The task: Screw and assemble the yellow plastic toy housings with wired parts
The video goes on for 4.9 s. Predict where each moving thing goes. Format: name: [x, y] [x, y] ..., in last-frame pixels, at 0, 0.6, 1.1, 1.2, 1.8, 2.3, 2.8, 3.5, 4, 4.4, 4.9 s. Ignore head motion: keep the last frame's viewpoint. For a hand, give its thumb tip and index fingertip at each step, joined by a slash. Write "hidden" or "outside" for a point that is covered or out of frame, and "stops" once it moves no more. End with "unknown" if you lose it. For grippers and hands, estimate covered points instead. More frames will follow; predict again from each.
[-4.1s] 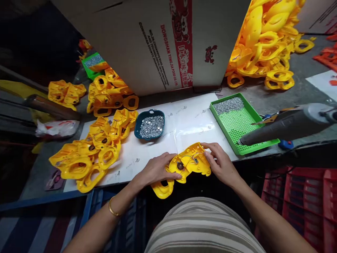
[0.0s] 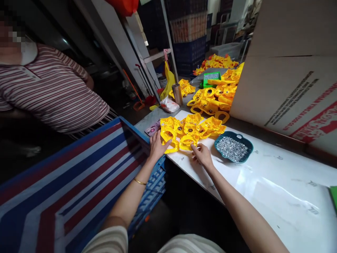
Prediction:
yellow plastic toy housing: [190, 132] [206, 120] [273, 190] [291, 208] [293, 209] [292, 221] [297, 223] [299, 223] [305, 225] [305, 225] [295, 220]
yellow plastic toy housing: [170, 130] [173, 128] [178, 116] [184, 119] [238, 180] [245, 180] stops
left hand: [171, 139]/[160, 129] [180, 137]/[174, 124] [176, 129]/[168, 115] [186, 134]/[177, 117] [235, 200]/[226, 172] [252, 207]/[251, 184] [291, 223]/[286, 205] [289, 218]/[290, 218] [299, 213]/[301, 211] [298, 211]/[300, 211] [284, 217]/[286, 200]
right hand: [191, 144]/[194, 149] [213, 141]/[212, 149] unknown

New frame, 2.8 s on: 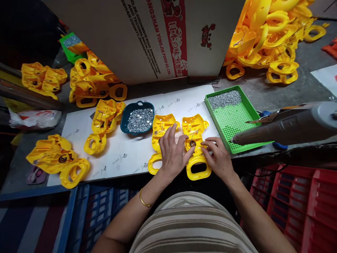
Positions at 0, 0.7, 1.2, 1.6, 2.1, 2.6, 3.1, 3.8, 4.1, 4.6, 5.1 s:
left hand: [193, 147]/[187, 138] [191, 145]/[193, 144] [190, 138]/[191, 137] [190, 138]/[191, 137] [187, 148]/[183, 136] [189, 150]/[185, 137] [188, 148]/[185, 134] [177, 147]/[177, 137] [181, 155]/[180, 146] [187, 156]/[187, 147] [192, 150]/[193, 147]
right hand: [204, 148]/[202, 145] [203, 148]/[201, 145] [195, 145]/[193, 142] [196, 144]/[195, 139] [192, 146]/[192, 142] [191, 145]/[191, 142] [193, 145]/[192, 141] [192, 148]/[192, 145] [186, 151]/[188, 150] [193, 151]/[193, 150] [189, 154]/[190, 149]

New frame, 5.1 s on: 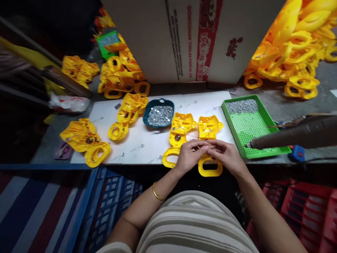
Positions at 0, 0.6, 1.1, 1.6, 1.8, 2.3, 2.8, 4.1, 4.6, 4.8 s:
yellow plastic toy housing: [210, 143] [209, 143] [209, 143] [207, 141] [211, 147] [210, 141] [211, 136] stops
yellow plastic toy housing: [179, 138] [179, 138] [179, 138] [179, 138] [179, 138] [179, 138] [185, 141] stops
left hand: [210, 148]/[211, 145] [210, 175]/[204, 156] [206, 178]/[206, 159] [207, 180]/[207, 161] [211, 182]/[207, 161] [212, 178]/[207, 160] [185, 164]/[179, 152] [179, 137]/[181, 138] [179, 139]/[180, 138] [175, 137]/[176, 134]
right hand: [208, 151]/[207, 147] [213, 146]/[213, 144] [214, 151]/[213, 151] [211, 153]/[212, 153] [212, 158]/[211, 152] [221, 158]/[211, 149] [202, 148]/[199, 140] [183, 143]/[181, 139] [182, 144]/[181, 139] [185, 142]/[185, 138]

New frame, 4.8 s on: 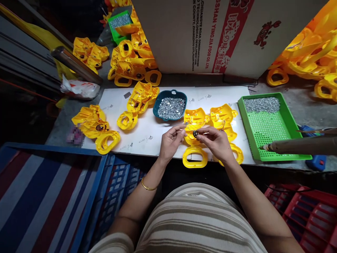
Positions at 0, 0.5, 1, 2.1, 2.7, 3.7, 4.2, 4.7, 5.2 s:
left hand: [185, 132]/[185, 128] [190, 140]/[184, 123] [191, 141]/[183, 123] [192, 143]/[181, 123] [194, 139]/[196, 137] [189, 157]/[183, 154] [190, 159]/[187, 156] [190, 160]/[188, 157] [192, 133]/[188, 123]
right hand: [196, 137]/[195, 133] [193, 136]/[193, 133] [195, 140]/[193, 135] [211, 139]/[210, 141] [197, 148]/[196, 149] [198, 147]/[197, 147] [196, 148]/[195, 147] [202, 160]/[193, 150] [202, 157]/[195, 148]

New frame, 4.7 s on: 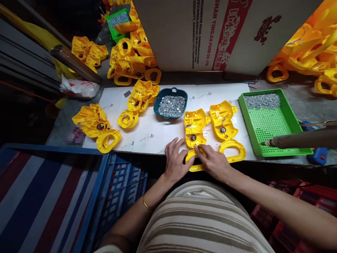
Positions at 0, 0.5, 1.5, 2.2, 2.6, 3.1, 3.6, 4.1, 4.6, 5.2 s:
yellow plastic toy housing: [196, 138] [197, 139] [199, 142] [201, 142] [202, 144] [203, 144] [201, 142] [198, 138] [198, 138] [200, 142]
left hand: [192, 157]/[190, 155] [194, 131]/[190, 121] [193, 129]/[190, 132] [194, 126]/[194, 120] [198, 127]/[197, 123] [198, 126]/[196, 124] [200, 138]/[197, 122] [194, 137]/[199, 122] [195, 139]/[198, 127] [199, 132]/[199, 124]
right hand: [204, 157]/[195, 147] [204, 154]/[196, 146] [199, 133]/[196, 130] [200, 128]/[197, 127] [197, 127]/[199, 128] [198, 127]/[200, 129] [199, 124]/[201, 128] [200, 124]/[203, 130] [200, 126]/[202, 131] [202, 123]/[203, 126]

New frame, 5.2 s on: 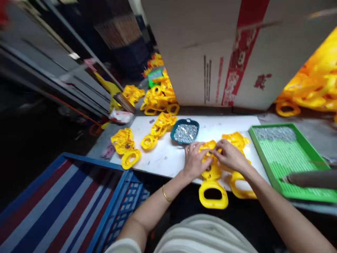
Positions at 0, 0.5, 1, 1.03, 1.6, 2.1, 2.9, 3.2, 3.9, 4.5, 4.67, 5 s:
yellow plastic toy housing: [211, 171] [210, 169] [210, 170] [211, 170] [205, 174] [212, 173] [212, 173] [211, 174] [211, 174] [209, 175] stops
left hand: [211, 160]/[211, 153] [208, 155]/[210, 152] [210, 157]/[211, 152] [210, 157]/[211, 152] [209, 160]/[210, 157] [210, 162]/[210, 159] [211, 161]/[210, 157] [209, 161]/[210, 157] [207, 158]/[207, 154] [207, 160]/[206, 157] stops
right hand: [213, 152]/[215, 155] [217, 149]/[215, 150] [218, 157]/[214, 155] [218, 157]/[214, 156] [215, 162]/[213, 154] [212, 170]/[212, 168] [206, 184]/[209, 183] [210, 181]/[210, 180] [217, 163]/[213, 157] [214, 162]/[209, 157] [213, 161]/[210, 158] [211, 160]/[208, 159]

